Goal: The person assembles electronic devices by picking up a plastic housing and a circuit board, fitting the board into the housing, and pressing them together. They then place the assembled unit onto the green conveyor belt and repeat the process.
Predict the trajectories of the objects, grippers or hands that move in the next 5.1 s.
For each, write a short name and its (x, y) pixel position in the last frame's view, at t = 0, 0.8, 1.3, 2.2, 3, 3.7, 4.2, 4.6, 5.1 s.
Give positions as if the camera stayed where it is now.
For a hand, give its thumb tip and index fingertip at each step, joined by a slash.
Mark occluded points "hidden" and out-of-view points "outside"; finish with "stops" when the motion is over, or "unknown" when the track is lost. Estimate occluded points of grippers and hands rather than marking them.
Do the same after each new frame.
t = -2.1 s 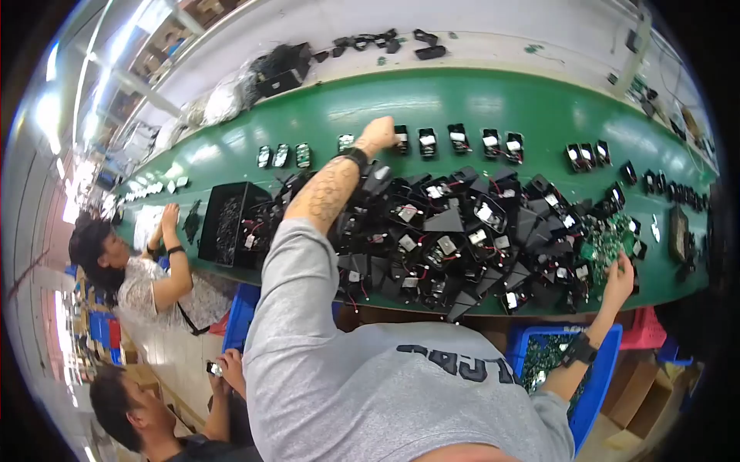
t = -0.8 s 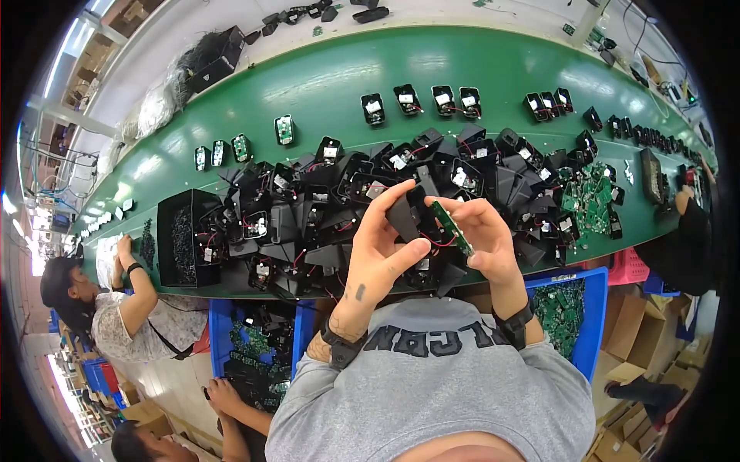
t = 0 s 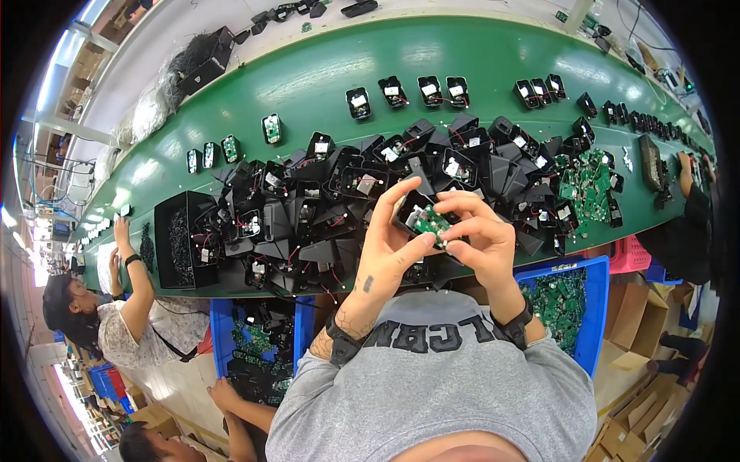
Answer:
black plastic housing: (419, 217) (417, 233) (406, 230) (401, 237) (412, 231) (413, 243) (419, 250) (417, 234) (414, 231)
green circuit board: (431, 225) (429, 232) (424, 227) (412, 228) (423, 210) (435, 224) (439, 230) (430, 237) (437, 241)
left hand: (433, 238)/(412, 179) (439, 251)/(427, 212) (432, 250)/(417, 210) (416, 238)/(409, 218) (412, 240)/(417, 220) (417, 251)/(427, 221) (422, 255)/(436, 230) (416, 247)/(415, 206) (410, 240)/(405, 195)
right hand: (445, 250)/(443, 238) (448, 235)/(450, 233) (445, 250)/(444, 244) (432, 235)/(438, 232) (427, 234)/(432, 230) (439, 243)/(441, 231) (445, 249)/(443, 236) (450, 265)/(446, 233) (448, 271)/(458, 256)

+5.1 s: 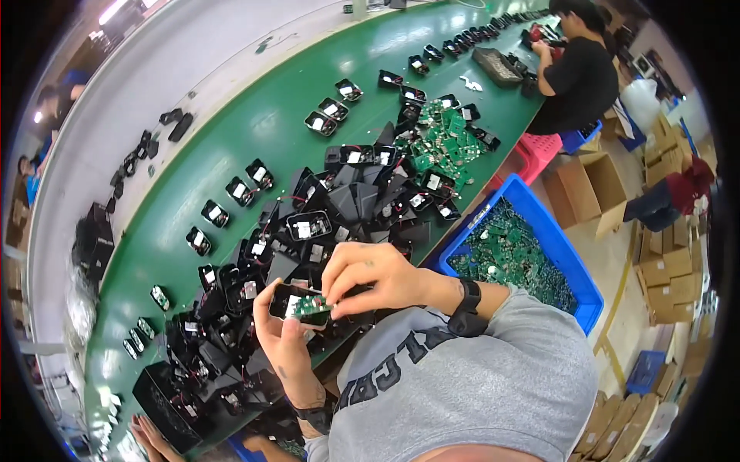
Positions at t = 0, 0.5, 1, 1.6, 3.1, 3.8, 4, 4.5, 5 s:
black plastic housing: (297, 305) (305, 282) (307, 292) (314, 302) (299, 278) (275, 299) (274, 301) (268, 299) (143, 303)
green circuit board: (311, 305) (340, 294) (326, 305) (319, 296) (300, 279) (285, 287) (280, 290) (267, 297) (142, 301)
left hand: (294, 316)/(274, 282) (298, 295)/(283, 269) (291, 300)/(294, 281) (319, 307)/(294, 274) (313, 306)/(264, 277) (295, 325)/(230, 305) (286, 332)/(228, 313) (278, 332)/(229, 317) (152, 305)/(137, 296)
right hand: (340, 319)/(335, 305) (351, 307)/(342, 298) (346, 302)/(341, 296) (340, 313)/(308, 295) (310, 272)/(286, 256) (292, 289)/(264, 264) (291, 296)/(266, 267) (281, 300)/(260, 275) (327, 219)/(312, 207)

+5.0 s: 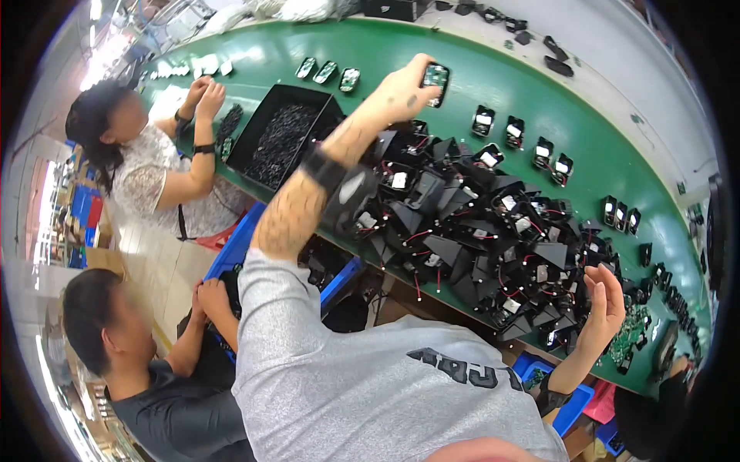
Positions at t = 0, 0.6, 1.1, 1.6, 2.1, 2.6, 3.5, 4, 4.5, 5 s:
black plastic housing: (435, 84) (409, 96) stops
black plastic housing: (482, 121) (477, 119) outside (480, 236) (556, 283) (546, 275) (549, 283) (548, 286) (536, 284) (533, 277)
green circuit board: (436, 82) (409, 95) stops
green circuit board: hidden hidden hidden (599, 361) (584, 304) (564, 290) (570, 289) (572, 290) (539, 287) (546, 271)
left hand: (442, 98)/(437, 74) (471, 116)/(469, 105) outside (446, 210)/(459, 167) (554, 312)/(564, 265) (556, 303)/(555, 257) (553, 301)/(553, 259) (554, 306)/(553, 264) (545, 306)/(551, 278) (547, 296)/(548, 266)
right hand: (600, 285)/(601, 266) (635, 360)/(636, 350) (608, 367)/(612, 366) (599, 367)/(603, 368) (590, 320)/(594, 302) (564, 310)/(571, 297) (569, 310)/(574, 288) (568, 312)/(578, 293) (550, 314)/(552, 296) (569, 285)/(568, 276)

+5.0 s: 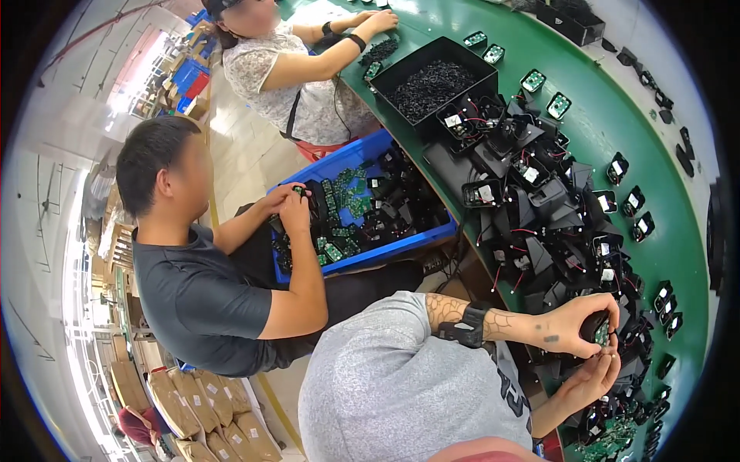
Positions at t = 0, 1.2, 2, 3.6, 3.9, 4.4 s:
black plastic housing: (594, 329) (584, 310) (586, 321) (560, 291) (551, 260) (552, 261)
green circuit board: (602, 333) (596, 312) (592, 318) (584, 289) (565, 270) (550, 266)
left hand: (596, 353)/(610, 326) (587, 314)/(604, 300) (581, 319)/(602, 314) (549, 318)/(581, 287) (549, 279)/(573, 247) (543, 266)/(569, 223)
right hand: (608, 360)/(611, 351) (593, 331)/(600, 333) (591, 329)/(597, 328) (569, 320)/(604, 272) (549, 300)/(585, 253) (544, 298)/(567, 252)

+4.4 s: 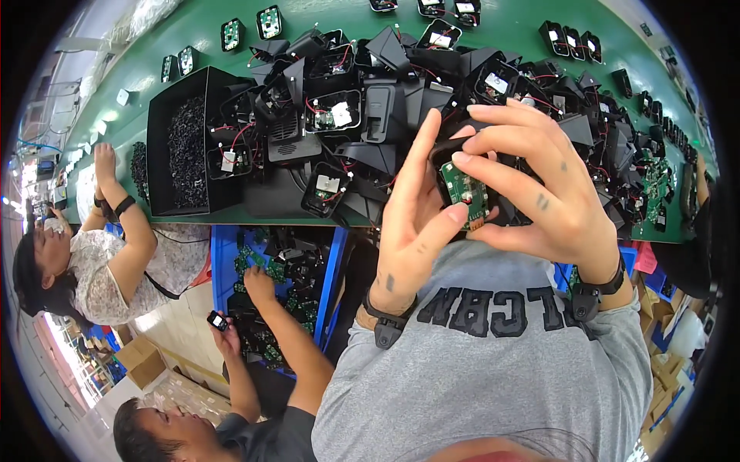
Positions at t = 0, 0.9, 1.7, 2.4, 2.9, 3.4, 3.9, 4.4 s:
black plastic housing: (460, 185) (493, 180) (606, 190) (623, 201) outside (299, 22) (315, 7) (315, 7)
black plastic housing: (383, 3) (383, 3) (383, 3) (383, 3) (383, 3) (383, 3) outside (595, 133)
green circuit board: (465, 194) (495, 181) (608, 189) (625, 200) outside (299, 20) (315, 5) (315, 5)
green circuit board: hidden hidden hidden hidden hidden hidden (646, 175) (594, 161)
left hand: (456, 202)/(429, 114) (503, 198)/(471, 119) (574, 201)/(562, 110) (584, 207)/(576, 142) (268, 0)/outside (296, 24)/(280, 20) outside (558, 112)/(534, 64)
right hand: (492, 217)/(468, 163) (517, 211)/(499, 151) (583, 194)/(578, 137) (606, 196)/(604, 163) (652, 174)/(659, 176) (672, 216)/(673, 214) (654, 188)/(653, 158) (607, 182)/(596, 154)

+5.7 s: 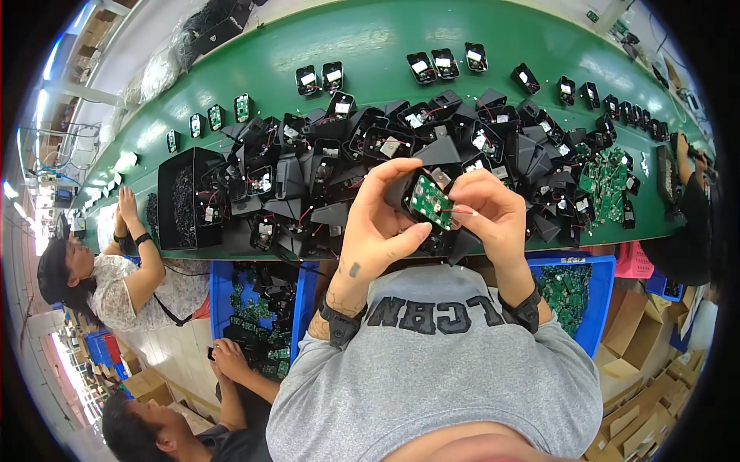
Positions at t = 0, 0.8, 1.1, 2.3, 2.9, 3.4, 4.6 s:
black plastic housing: (423, 196) (417, 245) (405, 236) (405, 229) (413, 240) (425, 239) (428, 221)
green circuit board: (432, 202) (430, 241) (419, 228) (417, 220) (425, 227) (437, 224) (472, 187)
left hand: (429, 227)/(409, 157) (430, 263)/(416, 208) (416, 249)/(411, 211) (413, 237)/(388, 182) (421, 239)/(404, 199) (423, 239)/(425, 203) (446, 234)/(428, 196)
right hand: (453, 214)/(451, 197) (450, 244)/(451, 223) (447, 236)/(450, 216) (438, 243)/(439, 234) (444, 239)/(450, 229) (444, 238)/(450, 229) (479, 201)/(481, 179)

